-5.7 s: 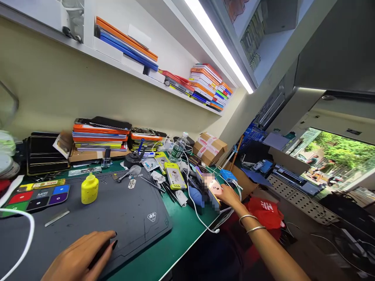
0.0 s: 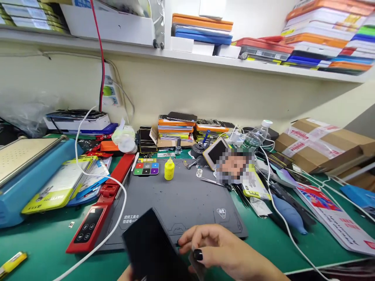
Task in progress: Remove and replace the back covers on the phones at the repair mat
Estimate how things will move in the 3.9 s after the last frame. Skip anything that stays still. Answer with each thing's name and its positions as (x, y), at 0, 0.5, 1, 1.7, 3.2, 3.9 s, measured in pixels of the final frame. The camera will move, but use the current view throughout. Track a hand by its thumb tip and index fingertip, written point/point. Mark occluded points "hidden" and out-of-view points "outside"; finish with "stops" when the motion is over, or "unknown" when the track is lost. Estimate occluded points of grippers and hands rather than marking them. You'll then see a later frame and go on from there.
thin metal razor blade: (197, 266) (188, 222) (183, 193) stops
right hand: (197, 258)/(198, 253) (186, 199)/(184, 203) (188, 196)/(185, 197) (187, 198)/(184, 201) (184, 194)/(185, 197) (184, 194)/(186, 197)

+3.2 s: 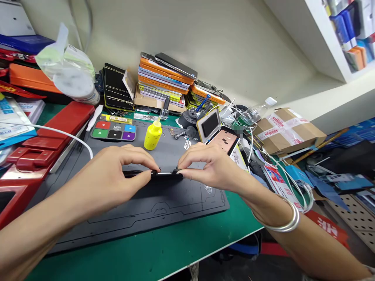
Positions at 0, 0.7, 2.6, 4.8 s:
dark green phone: (157, 177) (157, 177) (155, 196) (160, 198)
thin metal razor blade: (175, 171) (174, 171) (207, 198) (182, 188)
left hand: (154, 170)/(158, 172) (154, 169)/(159, 172) (124, 216)/(132, 180) unknown
right hand: (179, 170)/(182, 175) (180, 170)/(183, 175) (212, 199)/(206, 199) (194, 188)/(187, 194)

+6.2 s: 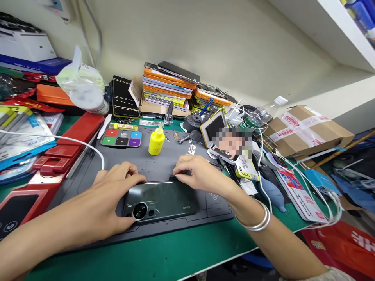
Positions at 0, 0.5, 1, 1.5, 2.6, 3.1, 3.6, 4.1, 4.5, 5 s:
yellow squeeze bottle: (156, 141) (156, 141) (156, 141) (190, 149) (187, 149) (160, 141) stops
thin metal razor blade: (172, 178) (164, 179) (168, 178) (167, 177) (166, 178) (164, 179) (168, 183) (173, 180) (158, 176) (148, 174)
left hand: (131, 210)/(146, 184) (130, 211)/(144, 183) (161, 176)/(166, 178) (149, 175)/(166, 177) (150, 175)/(166, 177) (152, 175)/(168, 177) (132, 216)/(150, 192) (152, 212)/(146, 194) (155, 210)/(149, 191) (146, 206)/(138, 176)
right hand: (178, 173)/(174, 177) (170, 176)/(165, 180) (175, 159)/(171, 150) (181, 157)/(186, 145) (185, 150)/(184, 140) (173, 171)/(169, 171) (175, 179)/(174, 184) (179, 180)/(184, 187) (164, 175)/(172, 181) (154, 173)/(160, 177)

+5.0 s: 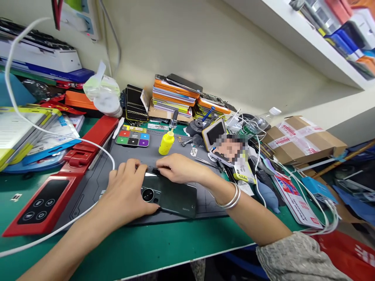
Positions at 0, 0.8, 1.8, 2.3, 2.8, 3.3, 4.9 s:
dark green phone: (167, 194) (159, 190) (163, 190) (160, 189) (162, 193) (171, 197) (173, 192)
thin metal razor blade: (156, 171) (145, 176) (147, 174) (146, 177) hidden hidden (176, 182)
left hand: (153, 199)/(146, 173) (138, 171)/(149, 172) (136, 173)/(142, 169) (141, 175)/(141, 175) (140, 176)/(144, 179) (173, 165)/(166, 172) (166, 180)/(167, 181)
right hand: (161, 170)/(166, 174) (154, 176)/(162, 183) (151, 176)/(164, 178) (155, 176)/(159, 183) (187, 185)/(188, 191) (185, 191)/(188, 196) (180, 184)/(194, 182)

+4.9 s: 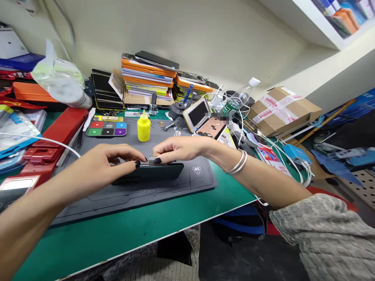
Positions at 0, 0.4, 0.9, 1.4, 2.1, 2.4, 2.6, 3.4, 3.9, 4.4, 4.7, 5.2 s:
thin metal razor blade: (151, 162) (152, 162) (161, 163) (160, 163) (161, 163) (160, 163) (161, 163) (160, 162) (152, 146) (147, 145) (148, 146) hidden
clear plastic pry disc: hidden hidden hidden hidden (175, 156) (170, 156) (178, 154) (177, 152) (170, 152) (169, 153) (167, 153) (157, 145)
left hand: (140, 162)/(144, 163) (149, 168)/(149, 163) (153, 159)/(149, 167) (152, 162)/(147, 169) (153, 159)/(146, 166) (153, 160)/(147, 167) (152, 161)/(147, 168) (151, 156)/(150, 164) (146, 146)/(145, 153) (143, 144)/(142, 151) (143, 146)/(141, 153) (124, 162)/(128, 151)
right hand: (155, 163)/(170, 160) (158, 163)/(169, 164) (162, 151)/(170, 157) unknown

